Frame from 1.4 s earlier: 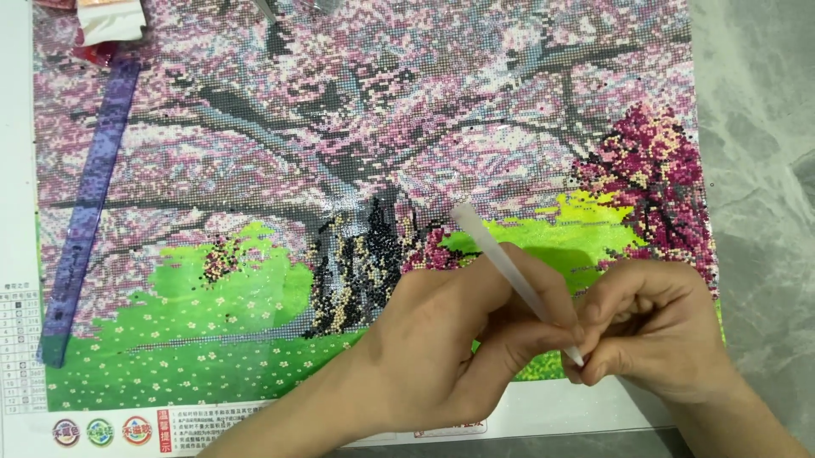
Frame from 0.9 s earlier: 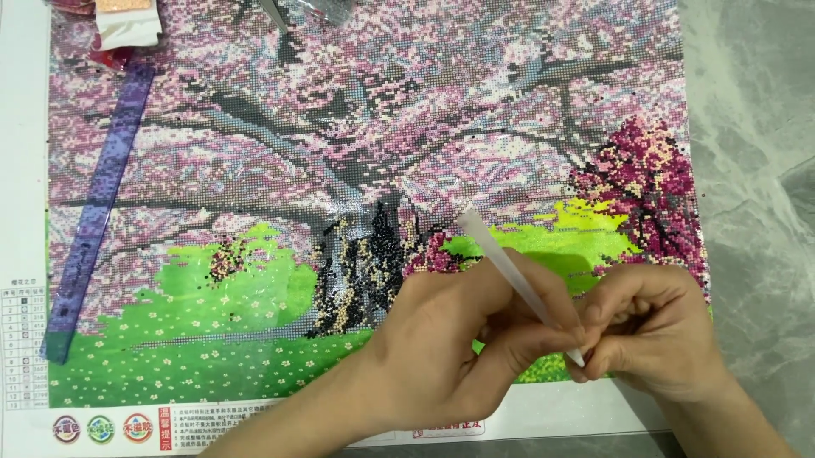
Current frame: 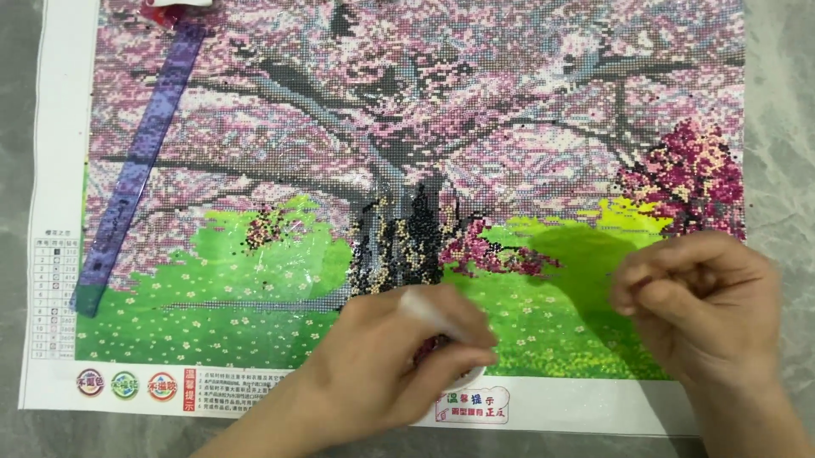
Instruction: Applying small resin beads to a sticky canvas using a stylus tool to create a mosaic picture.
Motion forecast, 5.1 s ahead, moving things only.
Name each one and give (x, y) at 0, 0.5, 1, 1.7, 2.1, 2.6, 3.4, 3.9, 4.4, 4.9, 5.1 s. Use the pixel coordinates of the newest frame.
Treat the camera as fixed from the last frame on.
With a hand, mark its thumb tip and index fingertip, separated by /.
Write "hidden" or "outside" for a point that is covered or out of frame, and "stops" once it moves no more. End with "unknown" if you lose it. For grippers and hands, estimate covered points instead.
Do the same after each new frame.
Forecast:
translucent white stylus pen: (443, 322) (210, 271) (152, 219) (179, 205) (183, 200) (190, 204) (150, 194) (149, 203) (160, 248) (139, 307) (147, 309)
left hand: (484, 355)/(483, 348) (278, 268)/(278, 256) (198, 224)/(192, 210) (198, 212)/(205, 196) (203, 215)/(210, 194) (207, 216)/(214, 198) (188, 210)/(189, 190) (183, 217)/(186, 204) (184, 251)/(188, 245) (167, 305)/(184, 297) (178, 311)/(188, 297)
right hand: (641, 291)/(656, 264) (505, 231)/(512, 195) (426, 98)/(421, 69) (434, 97)/(420, 91) (447, 98)/(437, 95) (454, 100)/(446, 98) (448, 98)/(440, 96) (437, 95)/(426, 95) (369, 183)/(365, 157) (297, 330)/(282, 280) (293, 324)/(288, 292)

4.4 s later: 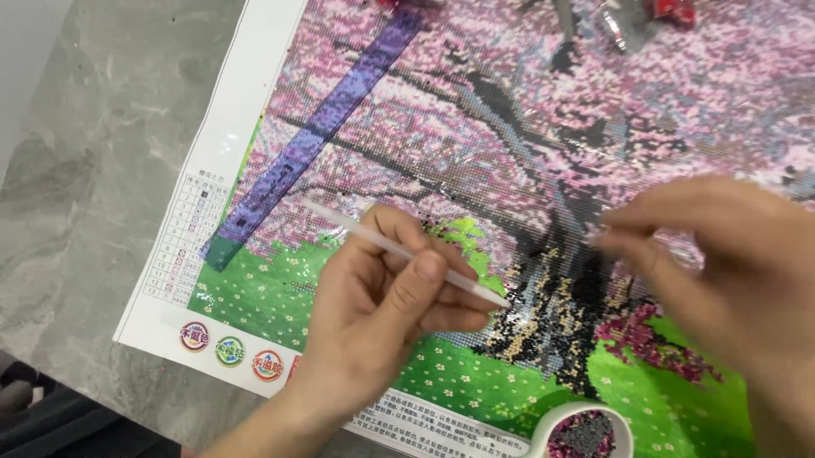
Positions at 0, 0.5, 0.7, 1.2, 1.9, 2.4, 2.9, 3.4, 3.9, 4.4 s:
translucent white stylus pen: (405, 253) (469, 345) (481, 352) (478, 361) (470, 383) (466, 368) (465, 363) (478, 336) (486, 320) (475, 311)
left hand: (437, 267)/(428, 258) (533, 366)/(495, 342) (547, 377)/(504, 345) (546, 394)/(501, 350) (554, 426)/(499, 367) (546, 403)/(495, 359) (536, 389)/(496, 356) (525, 350)/(492, 328) (528, 334)/(496, 313) (509, 320)/(485, 303)
right hand: (597, 243)/(607, 216) (611, 420)/(637, 369) (645, 426)/(666, 394) outside/(667, 428) outside/(666, 435) outside/(662, 428) (653, 448)/(668, 429) (654, 446)/(673, 427) (654, 443)/(670, 417) (656, 430)/(674, 413)

